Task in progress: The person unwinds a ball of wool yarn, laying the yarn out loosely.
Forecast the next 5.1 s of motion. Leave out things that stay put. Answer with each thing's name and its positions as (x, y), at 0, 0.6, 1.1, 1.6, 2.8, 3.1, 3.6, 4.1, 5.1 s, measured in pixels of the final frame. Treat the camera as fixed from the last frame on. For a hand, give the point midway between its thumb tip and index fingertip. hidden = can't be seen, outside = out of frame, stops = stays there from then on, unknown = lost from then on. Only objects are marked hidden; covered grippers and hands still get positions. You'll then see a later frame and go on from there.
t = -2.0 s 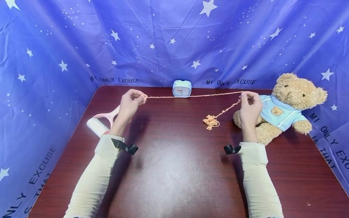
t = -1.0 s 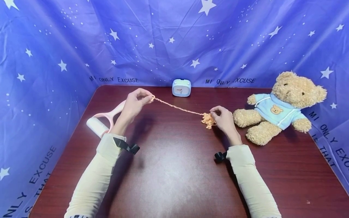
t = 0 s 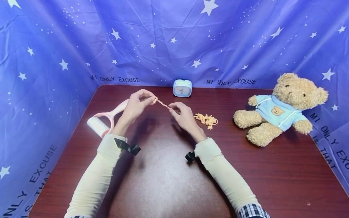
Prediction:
left hand: (156, 97) (157, 98) (157, 99) (156, 100) (154, 99) (151, 97) (140, 92) (137, 89) (150, 93)
right hand: (172, 108) (178, 104) (200, 93) (216, 90) (239, 89) (239, 90) (240, 92) (238, 96) (217, 110)

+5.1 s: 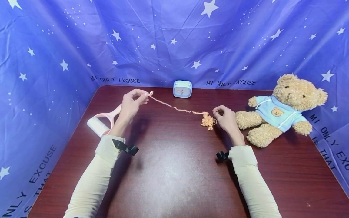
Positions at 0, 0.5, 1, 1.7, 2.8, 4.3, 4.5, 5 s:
peach wool yarn: (207, 121) (195, 118) (204, 121) (209, 121) (200, 120) (202, 120) stops
left hand: (150, 93) (153, 94) (156, 95) (155, 97) (155, 97) (152, 97) (155, 101) (167, 111)
right hand: (217, 111) (198, 108) (170, 107) (182, 99) (201, 97) (206, 100) (209, 101) (215, 111)

